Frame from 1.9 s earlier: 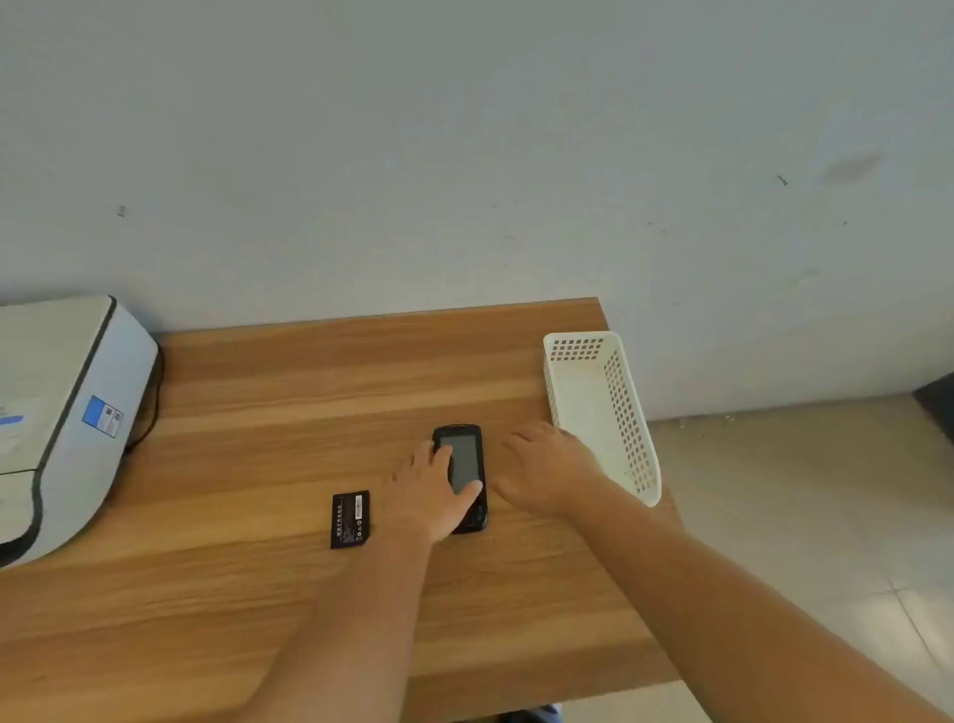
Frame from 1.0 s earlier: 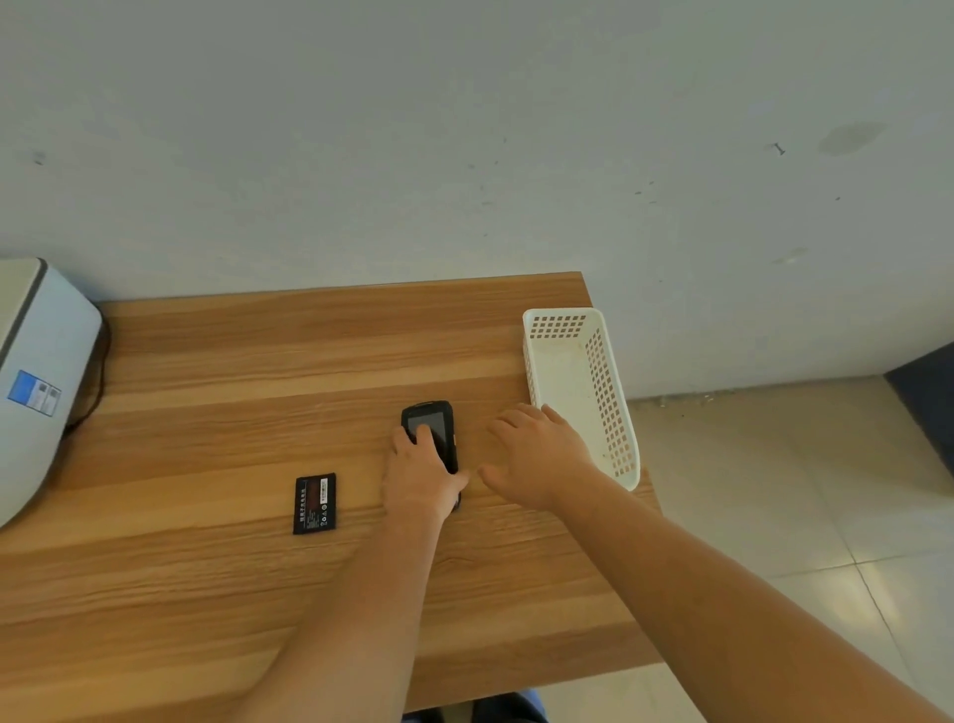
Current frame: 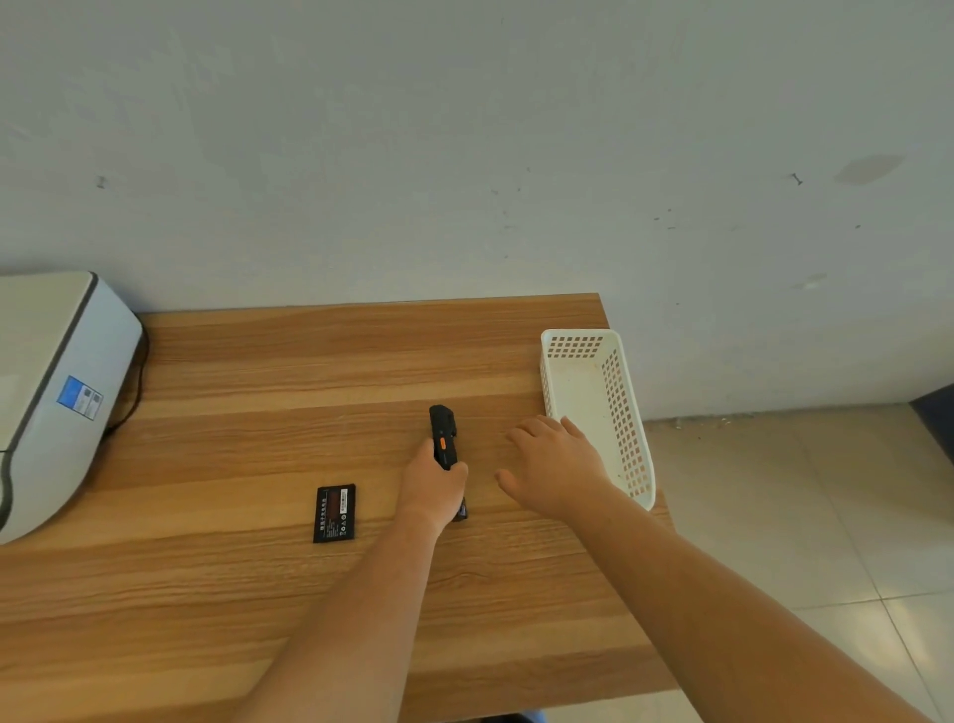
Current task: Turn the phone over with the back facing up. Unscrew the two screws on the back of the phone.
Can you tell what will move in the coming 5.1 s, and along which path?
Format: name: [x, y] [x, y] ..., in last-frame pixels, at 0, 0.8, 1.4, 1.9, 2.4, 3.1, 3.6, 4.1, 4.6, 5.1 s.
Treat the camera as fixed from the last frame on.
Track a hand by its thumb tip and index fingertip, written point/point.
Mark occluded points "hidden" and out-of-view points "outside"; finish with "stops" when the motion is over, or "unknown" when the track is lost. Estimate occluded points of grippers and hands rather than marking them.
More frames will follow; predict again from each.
left hand: [456, 463]/[455, 453] [452, 478]/[418, 452] [458, 480]/[419, 462] [442, 461]/[406, 454] [403, 469]/[386, 453] [397, 470]/[384, 454] [409, 443]/[409, 429] [416, 437]/[419, 431] stops
right hand: [496, 465]/[507, 426] [498, 463]/[511, 425] [500, 460]/[514, 425] [483, 460]/[498, 424] [454, 471]/[470, 443] [440, 476]/[459, 450] [454, 446]/[458, 430] [453, 440]/[451, 440] stops

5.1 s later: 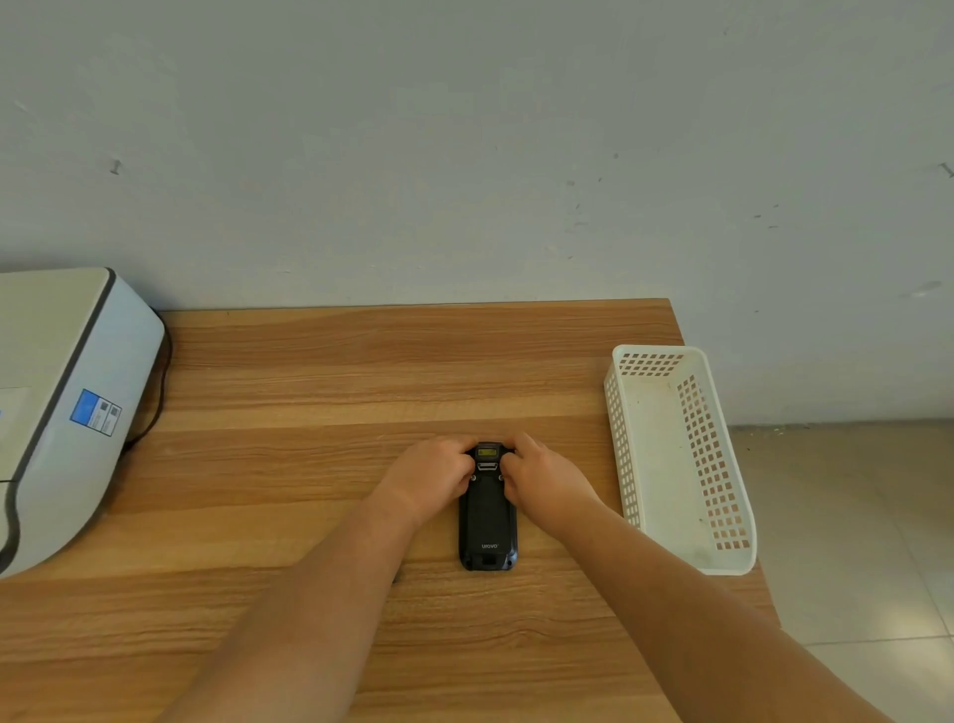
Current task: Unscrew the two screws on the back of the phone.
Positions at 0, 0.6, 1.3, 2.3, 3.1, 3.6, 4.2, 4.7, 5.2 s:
left hand: [471, 469]/[473, 456] [469, 470]/[473, 457] [462, 472]/[466, 463] [463, 469]/[470, 463] [467, 467]/[464, 464] [466, 461]/[471, 456] [473, 459]/[470, 461] [472, 466]/[475, 455] [479, 564]/[460, 471]
right hand: [504, 470]/[506, 465] [507, 468]/[508, 462] [505, 478]/[505, 466] [496, 485]/[509, 440] [496, 482]/[510, 441] [496, 485]/[509, 442] [496, 481]/[510, 441] [496, 481]/[510, 440] [477, 503]/[492, 466]

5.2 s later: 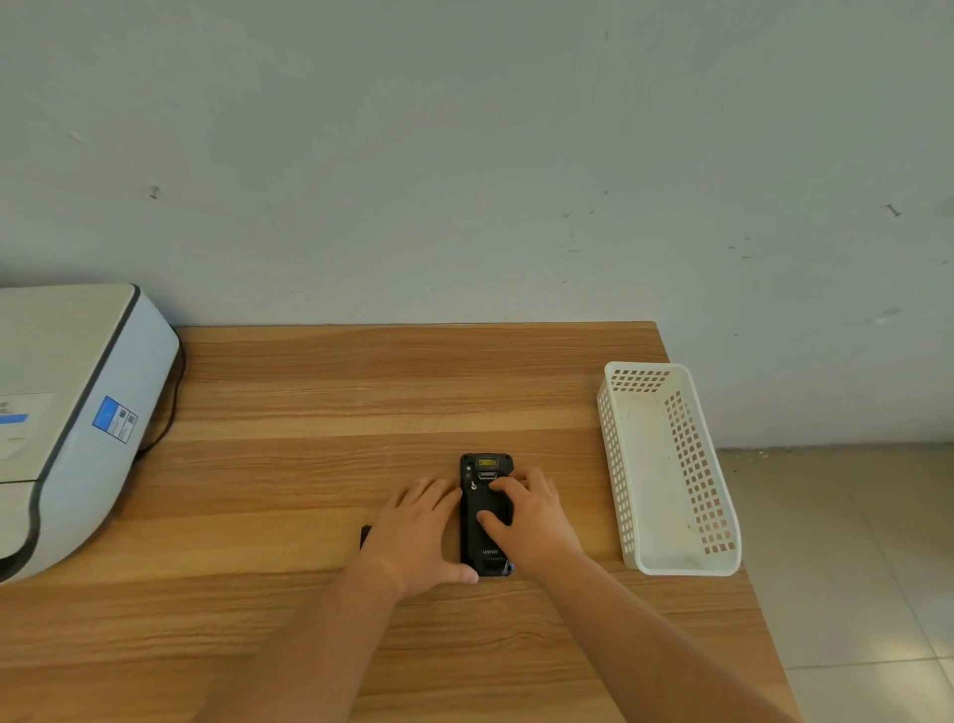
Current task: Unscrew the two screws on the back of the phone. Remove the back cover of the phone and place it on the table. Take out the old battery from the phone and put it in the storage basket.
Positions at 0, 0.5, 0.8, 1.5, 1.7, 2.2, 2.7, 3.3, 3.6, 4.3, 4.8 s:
black phone back cover: [486, 525] [484, 524] [485, 524] [482, 515] [481, 516] [490, 512] [546, 492] [560, 521] [564, 526] stops
left hand: [482, 566]/[463, 479] [485, 565]/[461, 478] [484, 566]/[462, 480] [428, 521]/[415, 490] [425, 525]/[408, 518] [430, 528]/[411, 518] [438, 518]/[418, 505] [447, 527]/[424, 503] [452, 524]/[430, 506] [437, 535]/[424, 513] [436, 538]/[424, 515]
right hand: [480, 508]/[493, 474] [466, 514]/[490, 476] [464, 508]/[489, 475] [460, 525]/[490, 474] [458, 526]/[486, 477] [466, 517]/[493, 463] [522, 500]/[549, 458] [534, 520]/[561, 487] [530, 503]/[549, 468] [488, 540]/[482, 484] [495, 540]/[483, 490]

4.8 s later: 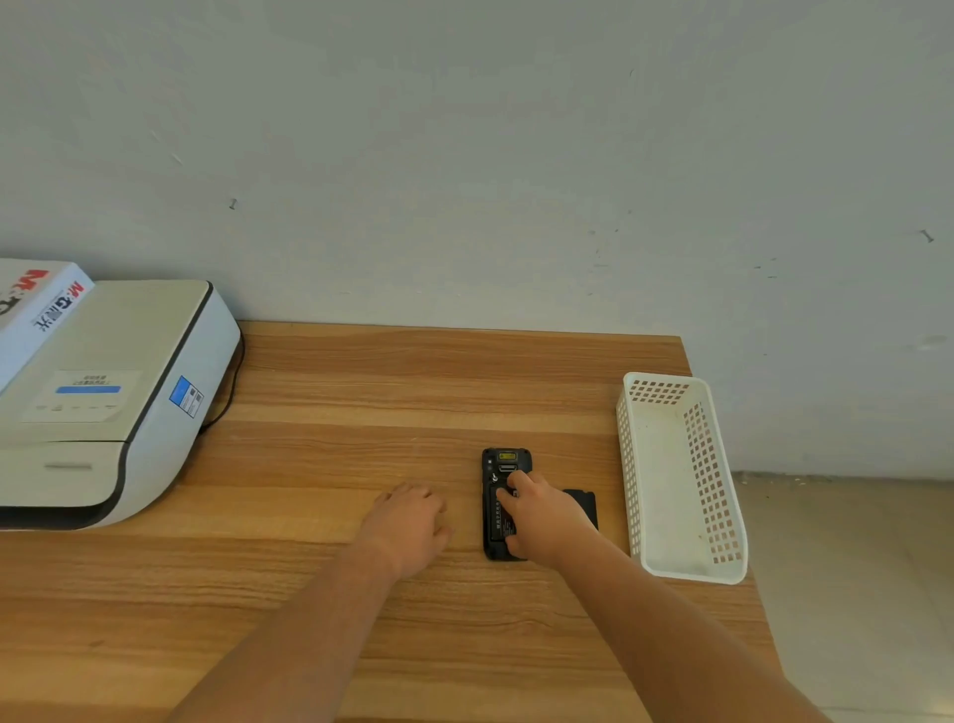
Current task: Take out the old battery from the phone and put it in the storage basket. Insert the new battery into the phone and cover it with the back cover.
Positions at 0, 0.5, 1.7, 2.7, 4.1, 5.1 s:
black labeled phone battery: [505, 513] [507, 510] [509, 503] [587, 480] [663, 501] [661, 509]
left hand: [454, 522]/[444, 502] [455, 521]/[447, 501] [457, 516]/[447, 496] [472, 500]/[456, 489] [489, 518]/[471, 507] [424, 517]/[412, 506]
right hand: [508, 530]/[501, 484] [510, 529]/[506, 486] [487, 512]/[512, 487] [564, 482]/[591, 454] [645, 503]/[662, 483] [549, 480]/[560, 461]

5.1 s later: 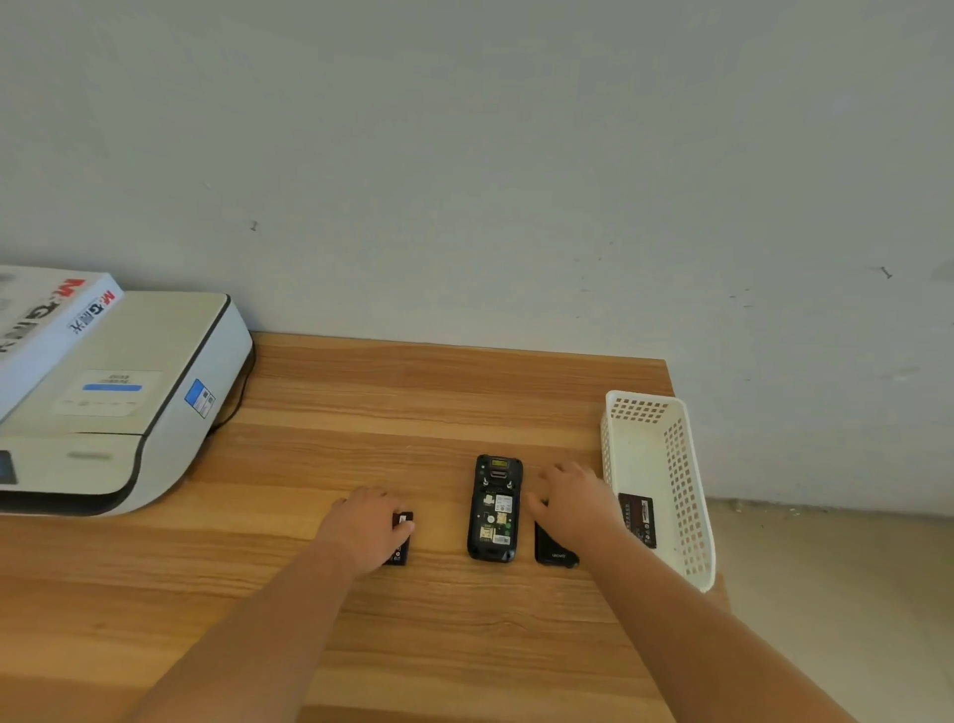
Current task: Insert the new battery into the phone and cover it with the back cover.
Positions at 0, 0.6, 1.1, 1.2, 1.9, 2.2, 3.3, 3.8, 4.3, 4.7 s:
black labeled phone battery: [396, 538] [390, 537] [393, 537] [393, 537] [479, 500] [493, 517] [496, 512] stops
left hand: [411, 516]/[401, 508] [397, 555]/[399, 496] [374, 559]/[399, 501] [376, 558]/[400, 502] [469, 520]/[482, 464] [477, 533]/[492, 481] [489, 530]/[498, 483] [494, 521]/[494, 471] [483, 520]/[489, 482] [484, 518]/[487, 480]
right hand: [529, 486]/[541, 470] [519, 510]/[534, 497] [517, 515]/[531, 500] [516, 514]/[530, 496] [529, 509]/[541, 496] [533, 521]/[542, 507] [533, 514]/[540, 504] [523, 510]/[532, 494] [503, 526]/[506, 489] [514, 509]/[516, 476]

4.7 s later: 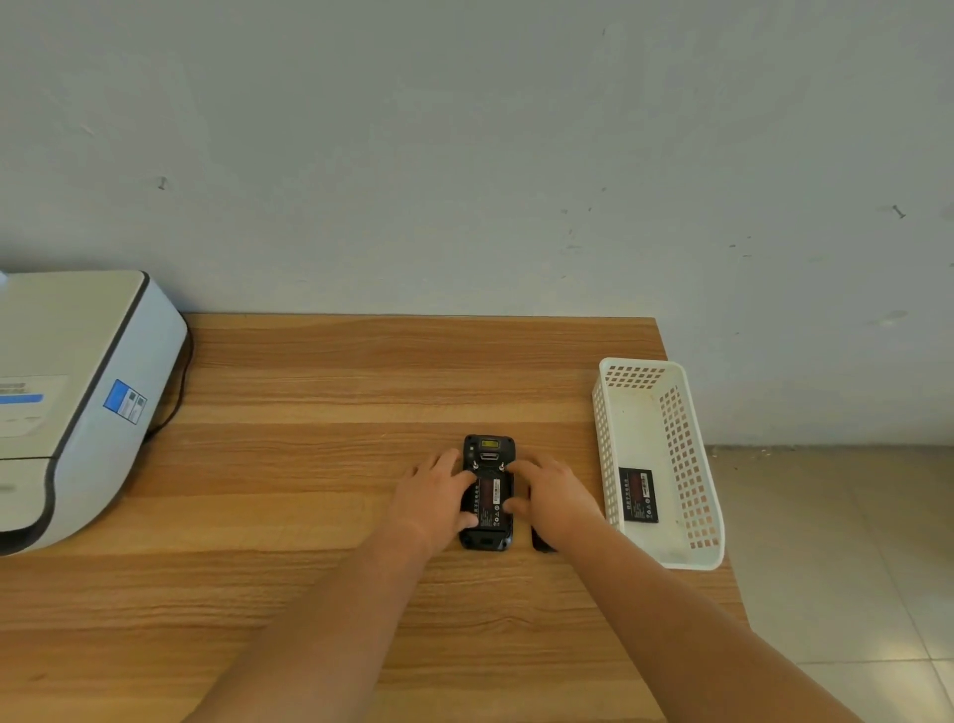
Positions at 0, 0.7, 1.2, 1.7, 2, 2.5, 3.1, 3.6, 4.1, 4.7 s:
black phone back cover: [547, 528] [551, 520] [556, 521] [562, 525] [518, 486] [487, 498] [489, 499] [488, 503] [487, 515] [488, 520]
left hand: [476, 511]/[476, 468] [469, 531]/[463, 500] [475, 524]/[471, 492] [471, 509]/[464, 482] [456, 505]/[448, 477] [425, 513]/[418, 491] [436, 510]/[432, 488] [445, 513]/[440, 491] [468, 548]/[456, 490] [476, 548]/[461, 493]
right hand: [508, 499]/[507, 461] [554, 542]/[548, 479] [568, 514]/[550, 476] [565, 508]/[552, 488] [528, 463]/[515, 451] [493, 472]/[479, 455] [493, 474]/[481, 457] [492, 471]/[480, 458] [490, 480]/[478, 464] [489, 487]/[476, 468]

